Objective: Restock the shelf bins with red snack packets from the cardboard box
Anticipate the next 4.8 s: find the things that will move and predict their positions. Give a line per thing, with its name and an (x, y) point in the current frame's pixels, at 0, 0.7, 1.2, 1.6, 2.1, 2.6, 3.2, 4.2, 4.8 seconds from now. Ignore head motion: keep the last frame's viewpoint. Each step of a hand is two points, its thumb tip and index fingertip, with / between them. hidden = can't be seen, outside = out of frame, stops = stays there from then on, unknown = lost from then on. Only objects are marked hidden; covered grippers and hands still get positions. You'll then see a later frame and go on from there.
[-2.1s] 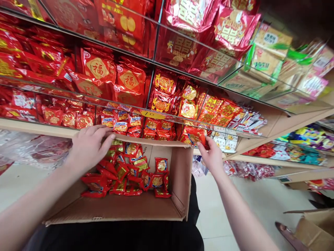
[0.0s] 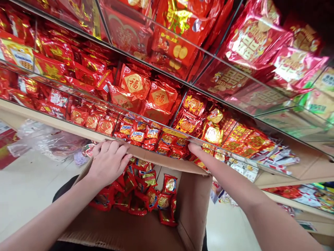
red snack packet: hidden hidden hidden hidden (147, 194) (147, 207) (146, 207) (148, 207) (156, 208)
left hand: (130, 155)/(128, 148) (130, 154)/(127, 147) (130, 155)/(127, 148) (129, 156)/(126, 149) (135, 181)/(135, 172) (141, 187)/(143, 192) (139, 184)/(137, 188) (142, 185)/(140, 183) (146, 184)/(147, 183)

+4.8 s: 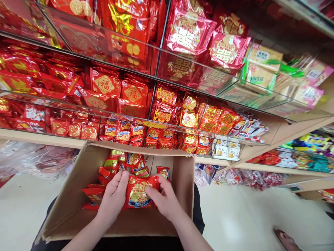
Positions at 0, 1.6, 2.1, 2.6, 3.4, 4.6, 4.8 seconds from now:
left hand: (129, 173)/(132, 174) (115, 158)/(113, 149) (115, 157)/(112, 148) (115, 157)/(111, 148) (114, 158)/(111, 148) (128, 179)/(129, 187) (129, 178)/(124, 191)

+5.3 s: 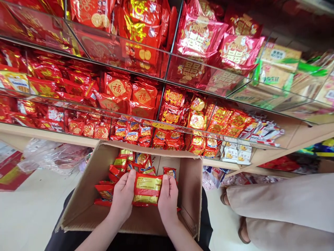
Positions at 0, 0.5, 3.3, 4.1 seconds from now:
left hand: (135, 171)/(138, 177) (142, 179)/(143, 169) (108, 153)/(98, 140) (141, 169)/(142, 175)
right hand: (167, 176)/(161, 183) (143, 211)/(140, 208) (149, 187)/(145, 182) (162, 169)/(158, 179)

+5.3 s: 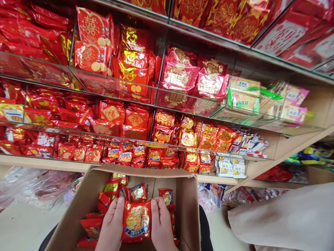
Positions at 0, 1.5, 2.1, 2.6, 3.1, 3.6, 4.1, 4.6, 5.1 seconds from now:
red snack packet: (137, 220) (190, 162) hidden hidden hidden hidden hidden hidden hidden
red snack packet: (138, 193) (138, 193) (138, 193) (138, 193) (138, 193) (138, 193) (136, 194) (136, 202) (137, 212)
right hand: (155, 200)/(149, 207) (198, 169)/(192, 165) (175, 160)/(177, 157) unknown

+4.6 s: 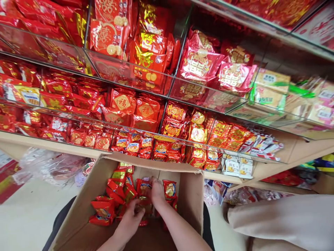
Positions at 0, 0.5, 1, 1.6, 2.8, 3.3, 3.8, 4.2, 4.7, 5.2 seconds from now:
red snack packet: (142, 189) (143, 199) (145, 206) (148, 203) hidden hidden hidden hidden hidden hidden
left hand: (145, 206)/(142, 203) (138, 185)/(142, 186) (136, 189)/(143, 186) (136, 183)/(146, 182) (110, 160)/(108, 153) stops

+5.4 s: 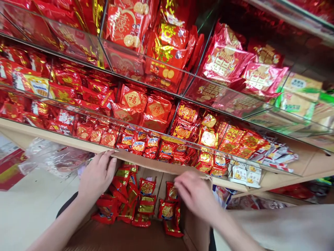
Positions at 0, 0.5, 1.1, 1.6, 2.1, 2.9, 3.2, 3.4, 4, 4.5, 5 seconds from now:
red snack packet: (147, 187) (147, 187) (142, 188) (148, 188) (150, 206) (158, 208) (161, 208) (165, 208) (171, 220) (199, 161) hidden
left hand: (115, 159)/(114, 151) (112, 161)/(112, 152) (111, 160)/(111, 151) (112, 165)/(110, 150) (143, 194)/(139, 186) (141, 185)/(138, 195) (141, 185)/(139, 184) (144, 186)/(142, 185) (148, 196)/(144, 201) (116, 158)/(118, 153) (116, 163)/(113, 150)
right hand: (174, 182)/(171, 182) (142, 216)/(143, 195) (147, 190)/(144, 189) (148, 188)/(146, 185) (162, 188)/(154, 197) (169, 184)/(162, 194) (170, 183)/(164, 193) (171, 182)/(164, 190) (164, 209)/(164, 189) (197, 164)/(193, 158) (185, 153)/(183, 150)

